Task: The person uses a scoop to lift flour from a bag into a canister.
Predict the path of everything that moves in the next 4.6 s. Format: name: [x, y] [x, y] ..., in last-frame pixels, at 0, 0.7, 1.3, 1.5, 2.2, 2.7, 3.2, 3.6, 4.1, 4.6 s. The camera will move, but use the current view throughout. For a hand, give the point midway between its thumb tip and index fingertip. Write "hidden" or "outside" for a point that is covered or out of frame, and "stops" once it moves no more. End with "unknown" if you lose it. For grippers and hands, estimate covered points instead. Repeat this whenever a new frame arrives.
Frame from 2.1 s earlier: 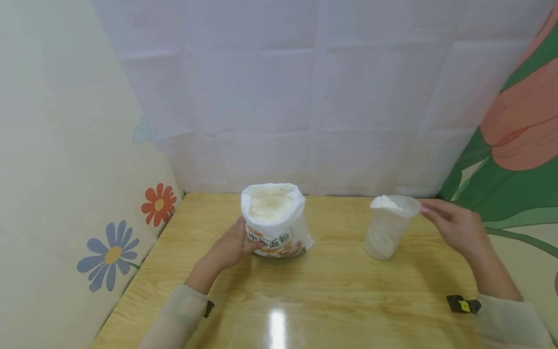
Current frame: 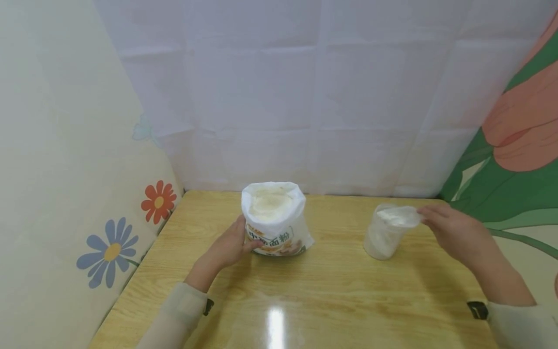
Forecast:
translucent white plastic scoop: [402, 216] [406, 215] [412, 215] [413, 213] [400, 204] [376, 200] [355, 193] [336, 191] [316, 189] [306, 189]
right hand: [430, 219] [435, 216] [440, 218] [442, 217] [430, 211] [405, 206] [380, 194] [362, 192] [339, 188] [326, 184]

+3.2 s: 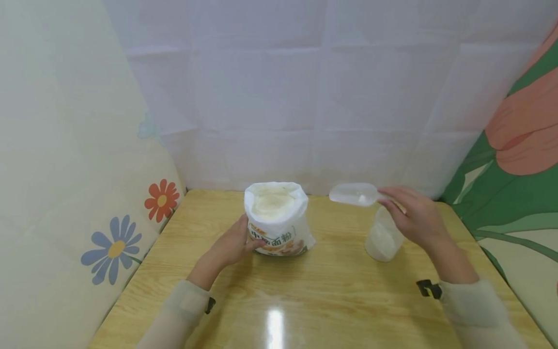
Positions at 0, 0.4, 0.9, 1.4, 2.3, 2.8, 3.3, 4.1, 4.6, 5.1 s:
translucent white plastic scoop: [357, 194] [339, 191] [319, 189] [308, 189] [288, 195] [280, 200] [274, 201] [273, 202] [281, 197] [288, 194]
right hand: [383, 195] [364, 193] [342, 189] [329, 184] [300, 190] [289, 197] [282, 197] [286, 197] [299, 191] [309, 189]

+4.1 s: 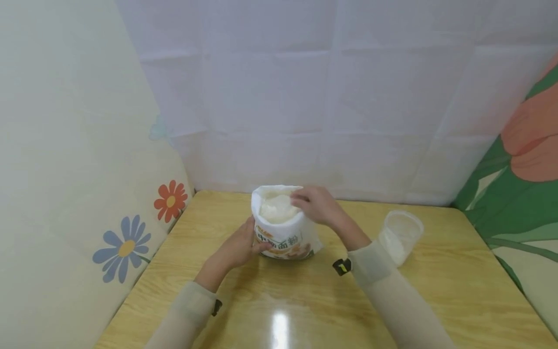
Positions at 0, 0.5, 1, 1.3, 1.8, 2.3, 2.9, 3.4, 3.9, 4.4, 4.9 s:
translucent white plastic scoop: [280, 205] [288, 200] [294, 197] [302, 195] [315, 192] [339, 191] [362, 192] [379, 194] [391, 197] [402, 201] [415, 207]
right hand: [293, 200] [306, 194] [316, 192] [324, 191] [338, 190] [363, 189] [389, 191] [407, 195] [418, 199] [431, 203] [446, 209]

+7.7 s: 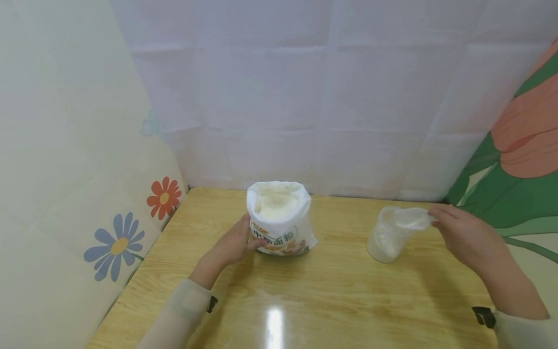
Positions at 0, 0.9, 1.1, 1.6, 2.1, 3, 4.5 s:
translucent white plastic scoop: [415, 218] [407, 207] [395, 203] [369, 195] [343, 189] [312, 188] [290, 193]
right hand: [439, 220] [436, 211] [424, 207] [396, 197] [366, 189] [331, 183] [303, 189]

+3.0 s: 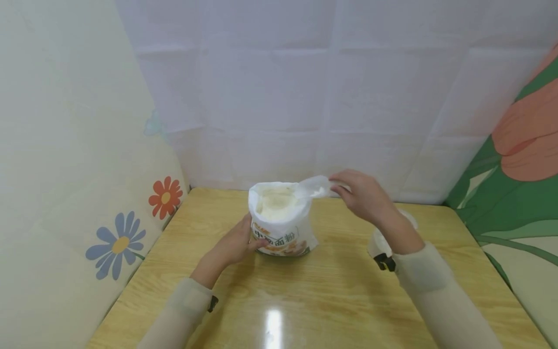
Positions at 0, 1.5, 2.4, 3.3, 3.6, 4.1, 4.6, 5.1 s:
translucent white plastic scoop: [315, 188] [292, 194] [281, 197] [275, 199] [274, 199] [277, 199] [283, 195] [289, 193]
right hand: [334, 184] [306, 189] [292, 194] [282, 193] [282, 193] [286, 193] [299, 188] [308, 188]

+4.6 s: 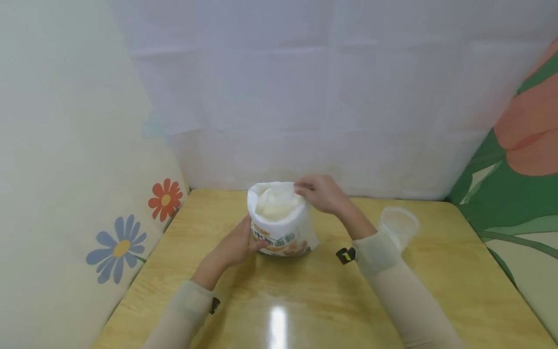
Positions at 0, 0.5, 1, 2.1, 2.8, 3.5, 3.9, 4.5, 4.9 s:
translucent white plastic scoop: [282, 195] [288, 193] [301, 191] [342, 187] [366, 189] [398, 196] [414, 203] [427, 212] [428, 214]
right hand: [298, 188] [307, 188] [322, 189] [366, 185] [392, 189] [426, 199] [444, 208] [459, 214] [459, 217]

